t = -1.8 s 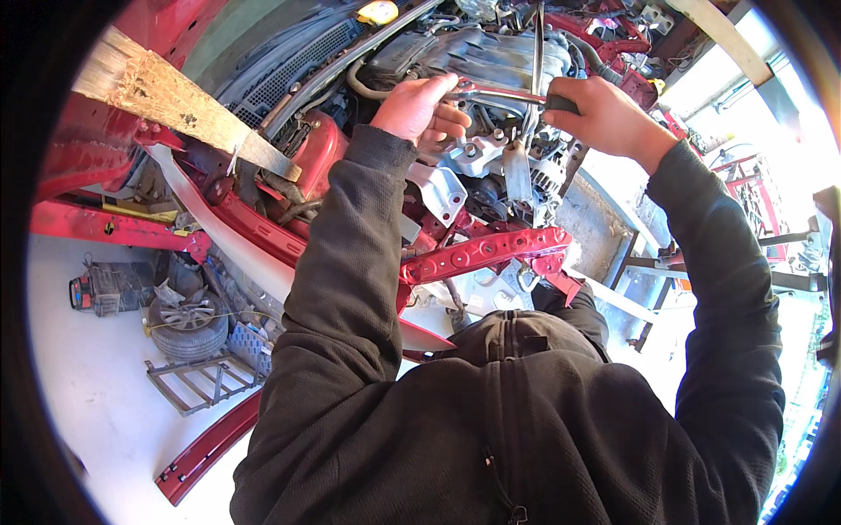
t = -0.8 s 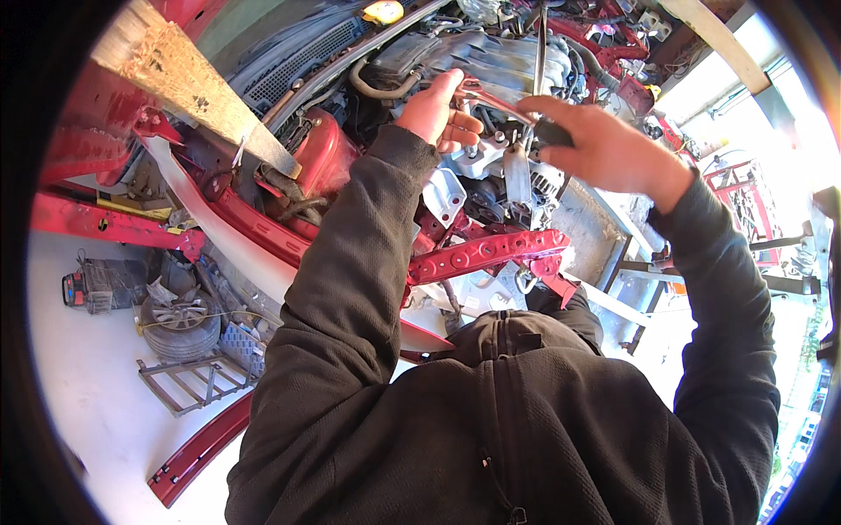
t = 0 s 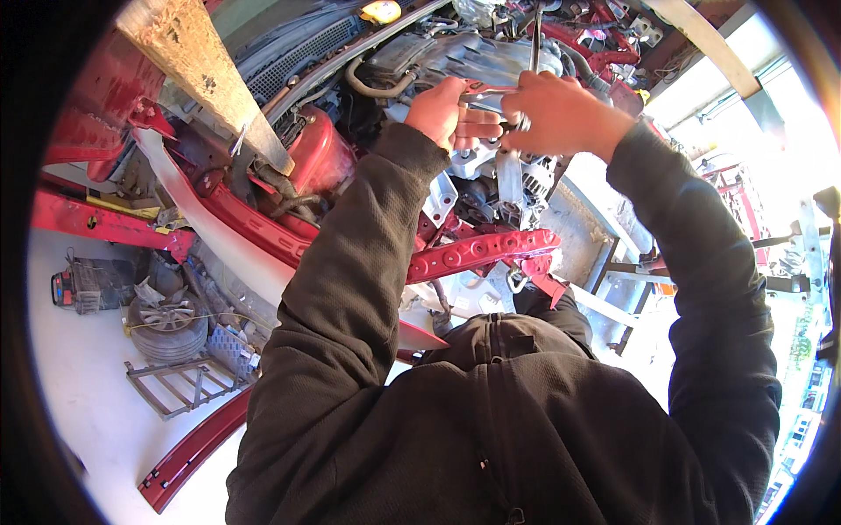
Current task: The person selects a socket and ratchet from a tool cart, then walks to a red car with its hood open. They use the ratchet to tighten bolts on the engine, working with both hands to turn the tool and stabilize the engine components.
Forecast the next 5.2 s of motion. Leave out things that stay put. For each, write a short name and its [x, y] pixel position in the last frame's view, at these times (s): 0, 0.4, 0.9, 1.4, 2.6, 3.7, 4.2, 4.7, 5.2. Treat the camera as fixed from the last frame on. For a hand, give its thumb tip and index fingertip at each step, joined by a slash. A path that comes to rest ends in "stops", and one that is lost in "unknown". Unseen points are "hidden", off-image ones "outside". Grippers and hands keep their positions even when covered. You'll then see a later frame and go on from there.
chrome ratchet wrench with dark grip and socket: [506, 91] [496, 106] [481, 109] [486, 100] [485, 90] [487, 89] [476, 102] [480, 91] [468, 102]
left hand: [459, 81]/[478, 94] [461, 81]/[479, 95] [459, 80]/[476, 99] [465, 81]/[475, 105] [447, 79]/[460, 93] [455, 79]/[466, 98] [455, 78]/[473, 92] [457, 79]/[477, 91] [454, 78]/[470, 93]
right hand: [501, 146]/[515, 127] [491, 169]/[510, 148] [492, 155]/[510, 142] [491, 151]/[499, 136] [499, 131]/[502, 115] [489, 141]/[498, 125] [500, 139]/[499, 129] [490, 137]/[498, 129] [484, 136]/[490, 129]

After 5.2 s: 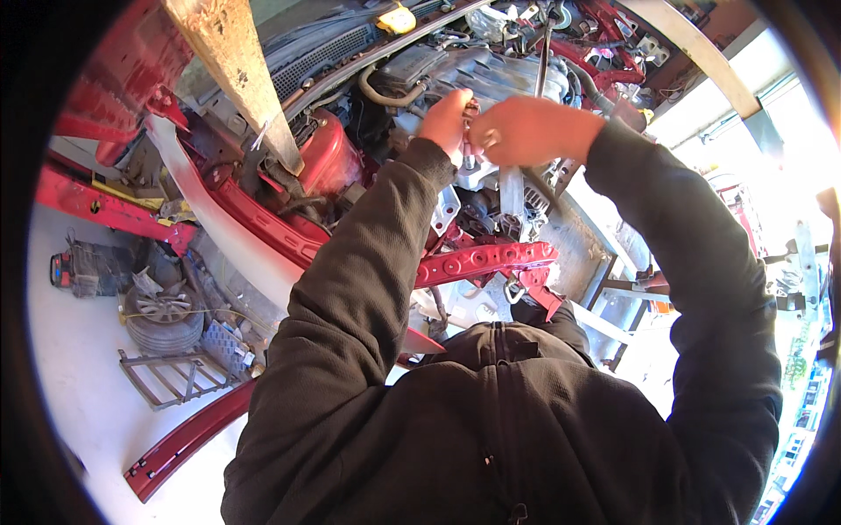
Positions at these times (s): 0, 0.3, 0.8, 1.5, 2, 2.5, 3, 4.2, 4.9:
chrome ratchet wrench with dark grip and socket: [476, 115] [497, 189] [493, 105] [483, 120] [482, 111] [481, 122] [486, 116] [485, 201] [498, 199]
right hand: [489, 149]/[495, 142] [477, 164]/[495, 156] [484, 151]/[506, 140] [483, 164]/[506, 153] [484, 155]/[500, 144] [482, 159]/[507, 149] [471, 159]/[511, 153] [464, 166]/[489, 160] [464, 170]/[501, 166]

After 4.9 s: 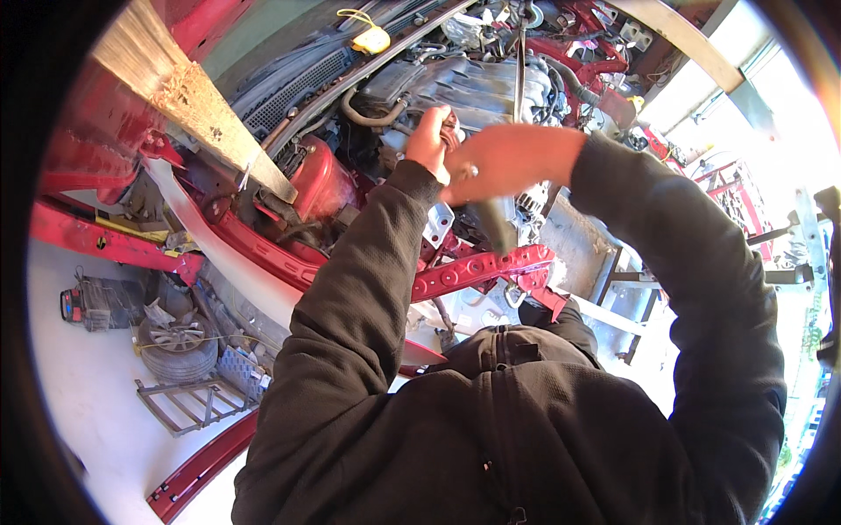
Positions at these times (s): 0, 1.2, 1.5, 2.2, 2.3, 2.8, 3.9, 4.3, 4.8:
chrome ratchet wrench with dark grip and socket: [486, 207] [470, 122] [484, 113] [485, 115] [476, 188] [468, 128] [487, 115] [476, 127] [495, 210]
right hand: [446, 184]/[485, 174] [470, 171]/[495, 161] [492, 160]/[511, 147] [489, 179]/[502, 161] [480, 204]/[489, 187] [471, 167]/[492, 155] [485, 163]/[515, 150] [470, 191]/[490, 166] [470, 190]/[485, 172]

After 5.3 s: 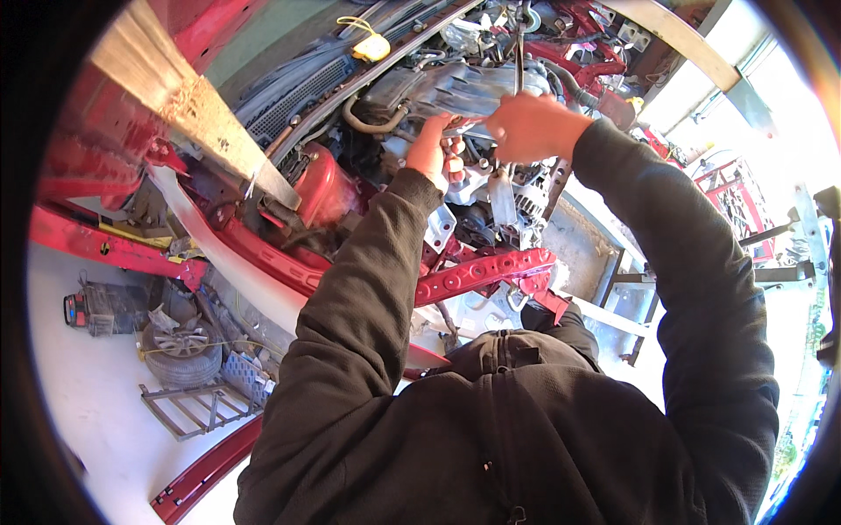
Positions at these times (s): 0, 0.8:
chrome ratchet wrench with dark grip and socket: [480, 121] [500, 111]
right hand: [495, 171]/[511, 159] [541, 111]/[528, 94]

